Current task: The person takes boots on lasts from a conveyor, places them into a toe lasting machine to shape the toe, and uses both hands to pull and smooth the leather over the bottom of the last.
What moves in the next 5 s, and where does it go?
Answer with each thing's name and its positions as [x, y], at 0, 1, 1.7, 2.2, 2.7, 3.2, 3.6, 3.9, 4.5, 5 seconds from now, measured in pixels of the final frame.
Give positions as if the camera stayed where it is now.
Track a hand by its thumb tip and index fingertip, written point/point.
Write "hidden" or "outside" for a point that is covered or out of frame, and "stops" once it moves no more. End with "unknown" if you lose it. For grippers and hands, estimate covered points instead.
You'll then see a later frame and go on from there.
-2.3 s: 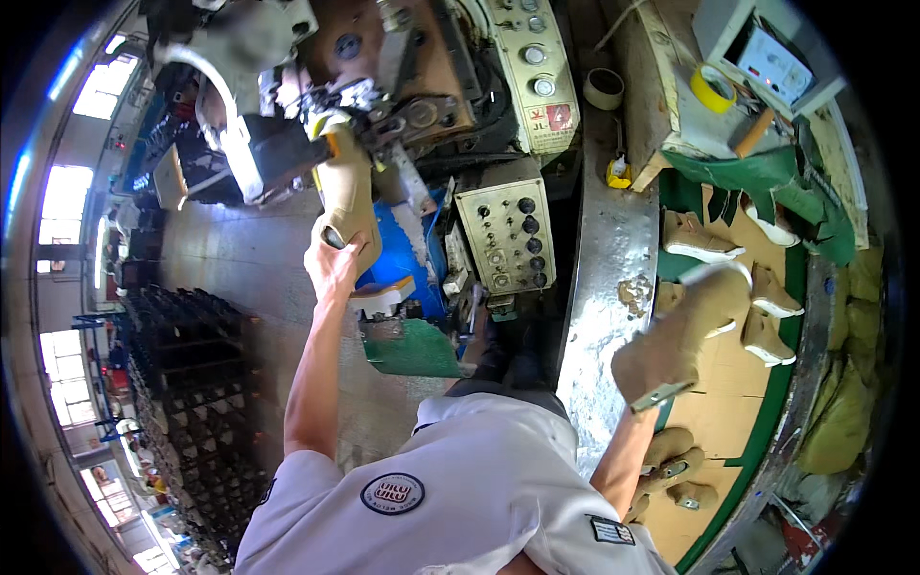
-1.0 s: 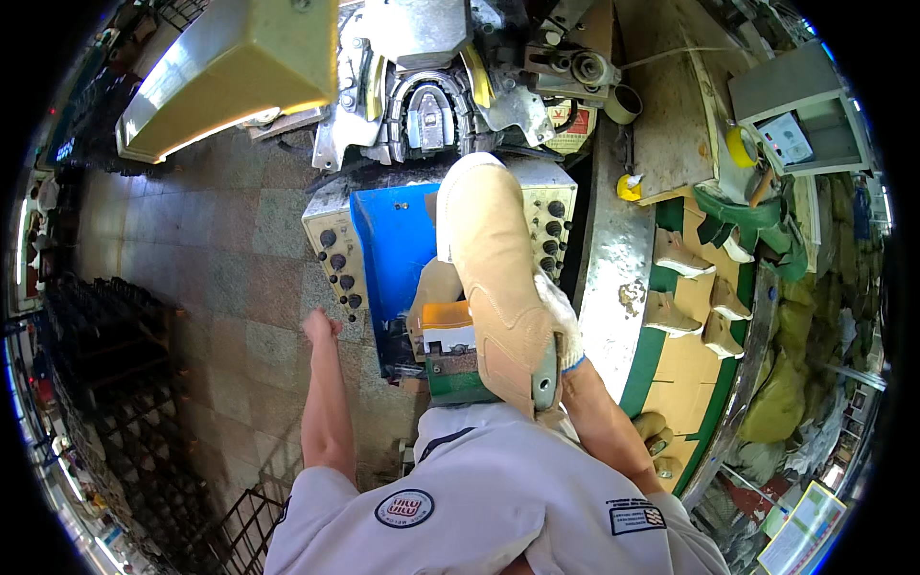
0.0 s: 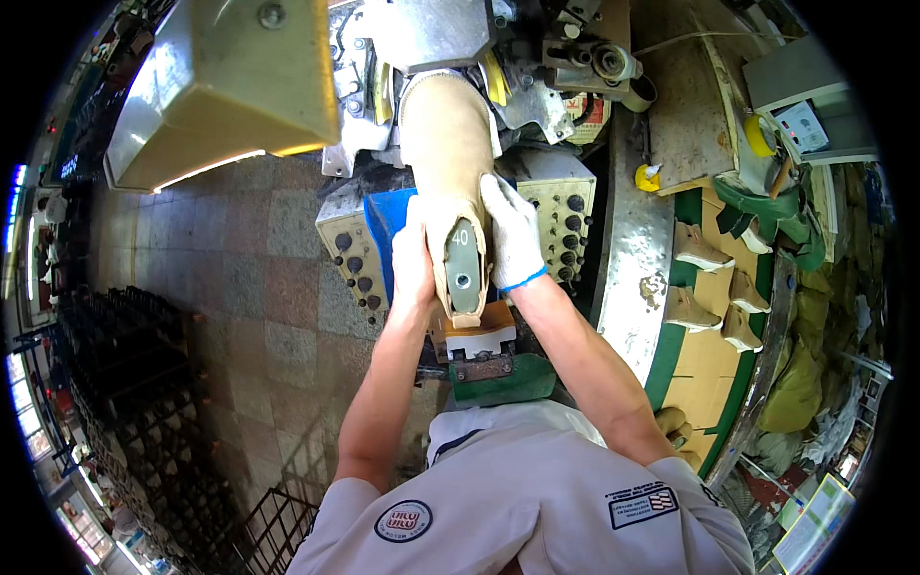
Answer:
tan boot on a last: hidden hidden hidden hidden hidden hidden [425, 296] [377, 370] [700, 379] [670, 404]
tan boot on a last: [451, 187] [437, 186] [443, 181] [441, 186] [440, 189] [455, 280] stops
left hand: [415, 204]/[450, 206] [398, 204]/[434, 208] [405, 196]/[442, 199] [404, 198]/[440, 198] [400, 201]/[443, 205] [459, 306]/[456, 298] [443, 329]/[432, 319] [406, 393]/[383, 359] [684, 349]/[670, 324] [621, 349]/[614, 338]
right hand: [488, 179]/[472, 171] [477, 180]/[482, 158] [483, 170]/[474, 167] [479, 181]/[457, 188] [476, 185]/[466, 189] [621, 287]/[616, 271] [612, 287]/[604, 264] [570, 349]/[553, 288] [693, 341]/[672, 321] [677, 376]/[675, 388]

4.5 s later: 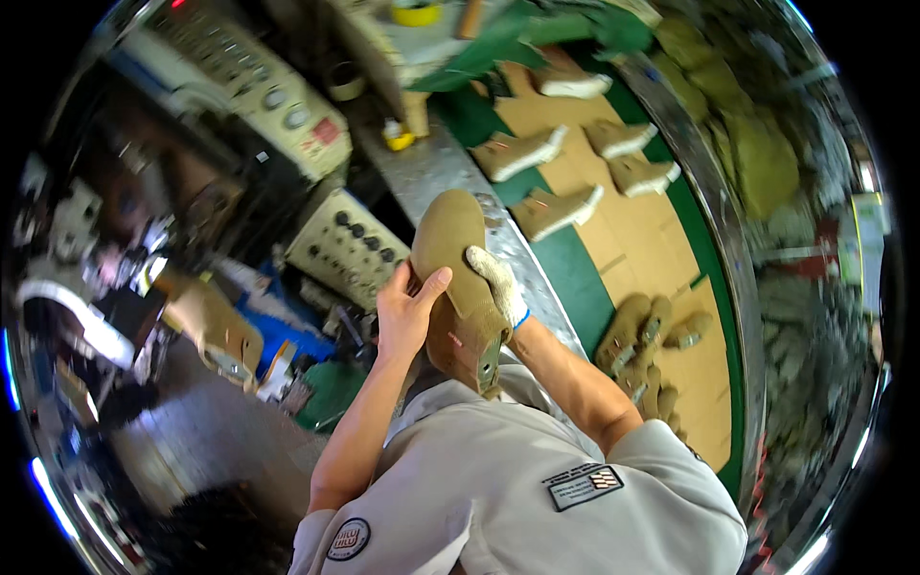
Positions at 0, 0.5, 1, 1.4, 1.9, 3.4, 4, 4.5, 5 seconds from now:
tan boot on a last: [460, 292] [605, 293] [610, 305] stops
tan boot on a last: [553, 213] [553, 213] [553, 213] [553, 213] [553, 218] [226, 355] [187, 333] stops
left hand: [447, 272]/[432, 258] [433, 309]/[427, 303] [292, 353]/[278, 351] [301, 365]/[284, 363] [301, 366]/[285, 364] [219, 339]/[224, 328] [200, 332]/[200, 324] [197, 333]/[221, 315] [202, 332]/[228, 314]
right hand: [470, 251]/[448, 248] [598, 261]/[612, 271] [457, 271]/[447, 278] [415, 247]/[414, 260] [535, 208]/[545, 223] [260, 308]/[259, 310] [216, 294]/[220, 291] [217, 289]/[222, 291] [222, 289]/[225, 295]

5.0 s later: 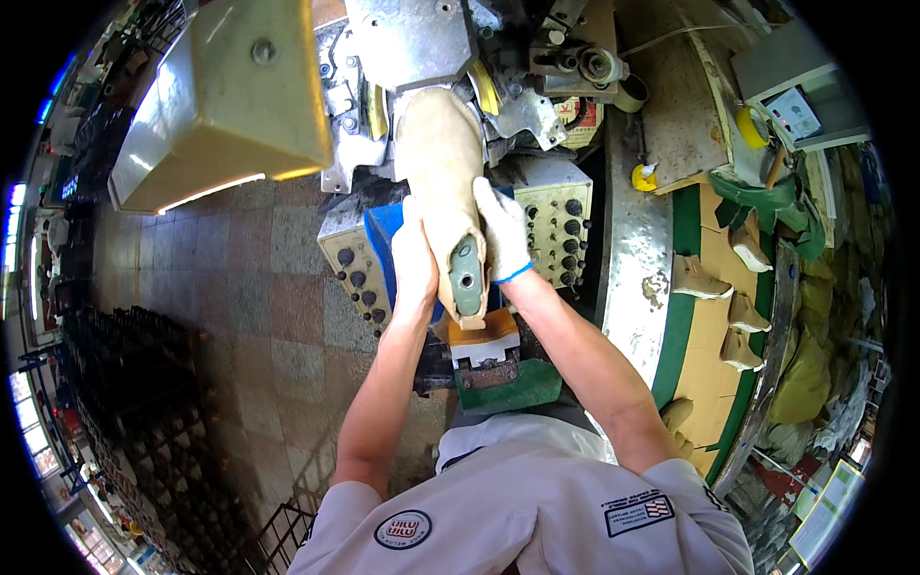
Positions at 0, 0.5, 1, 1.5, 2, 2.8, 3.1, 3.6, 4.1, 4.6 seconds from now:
tan boot on a last: hidden hidden hidden [386, 373] [492, 464] [664, 403] [666, 392] [686, 412] [689, 415] [681, 417]
tan boot on a last: [446, 198] [439, 201] [477, 308] stops
left hand: [406, 203]/[441, 206] [397, 203]/[434, 203] [470, 300]/[455, 287] [410, 376]/[377, 351] [434, 488]/[469, 362] [634, 401]/[651, 345] [648, 387]/[661, 350] [644, 422]/[654, 390] [642, 425]/[658, 389] [645, 395]/[638, 351]
right hand: [478, 182]/[459, 186] [486, 186]/[470, 186] [622, 288]/[612, 275] [616, 300]/[606, 272] [527, 279]/[429, 339] [711, 322]/[672, 316] [716, 308]/[668, 300] [729, 377]/[672, 344] [730, 390]/[686, 349] [696, 381]/[682, 339]

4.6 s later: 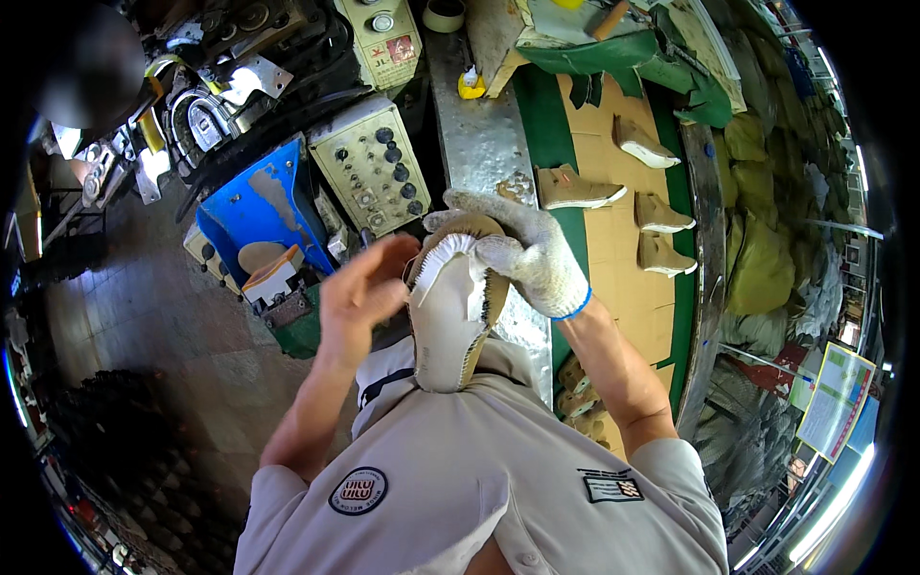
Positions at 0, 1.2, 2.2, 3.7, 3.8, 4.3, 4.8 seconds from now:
tan boot on a last: [456, 299] [450, 299] [463, 294] [483, 276] [490, 274] [546, 259] [598, 320]
left hand: [410, 284]/[411, 240] [439, 293]/[442, 257] [453, 216]/[465, 214] [469, 244]/[473, 220] [478, 234]/[479, 213] [488, 147]/[482, 175] [217, 251]/[221, 249]
right hand: [474, 249]/[452, 207] [418, 303]/[452, 201] [431, 278]/[465, 188] [449, 287]/[475, 205] [461, 280]/[485, 201] [540, 235]/[547, 200] [591, 283]/[609, 287]

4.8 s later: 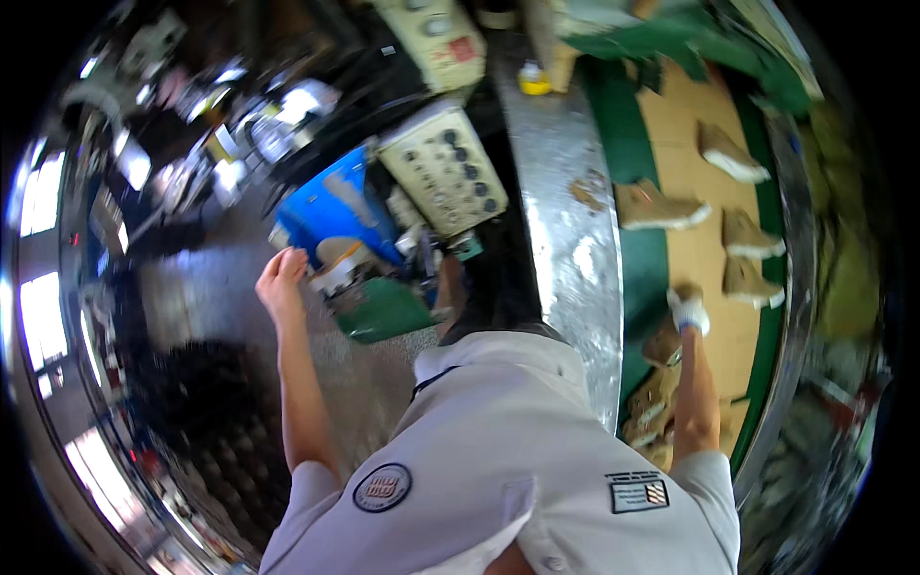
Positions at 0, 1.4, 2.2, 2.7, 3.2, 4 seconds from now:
tan boot on a last: [336, 250] [313, 283] [581, 295] [704, 377] [706, 370] [706, 370]
tan boot on a last: [658, 207] [658, 207] [658, 207] [658, 207] [650, 220] [347, 208]
left hand: [289, 254]/[294, 251] [308, 304]/[325, 266] [576, 215]/[579, 213] [578, 246]/[569, 251] [538, 271]/[533, 274] [331, 186]/[336, 191]
right hand: [667, 289]/[687, 294] [282, 230]/[284, 216] [595, 264]/[604, 207] [704, 325]/[709, 334] [639, 210]/[645, 233] [389, 187]/[385, 188]

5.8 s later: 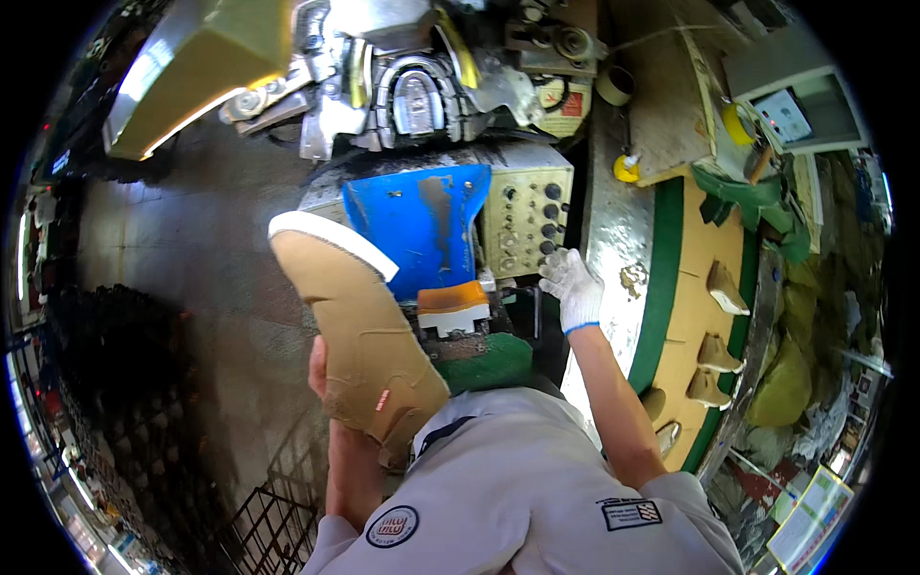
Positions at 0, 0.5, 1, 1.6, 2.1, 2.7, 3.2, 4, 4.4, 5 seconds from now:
tan boot on a last: [359, 331] [363, 359] [406, 327] [567, 314] [534, 292] [446, 210] [426, 175] stops
left hand: [316, 341]/[355, 308] [310, 371]/[345, 341] [380, 347]/[419, 318] [342, 315]/[355, 319] [340, 286]/[350, 289] [396, 186]/[412, 176] [383, 191]/[425, 184] [373, 183]/[412, 189] [387, 186]/[428, 189] [390, 182]/[423, 187]
right hand: [571, 258]/[559, 255] [577, 269]/[556, 260] [560, 277]/[542, 255] [606, 284]/[577, 274] [561, 277]/[539, 274] [487, 183]/[466, 180] [459, 154]/[445, 154] [450, 157]/[463, 133] [460, 158]/[458, 155] [458, 161]/[448, 161]

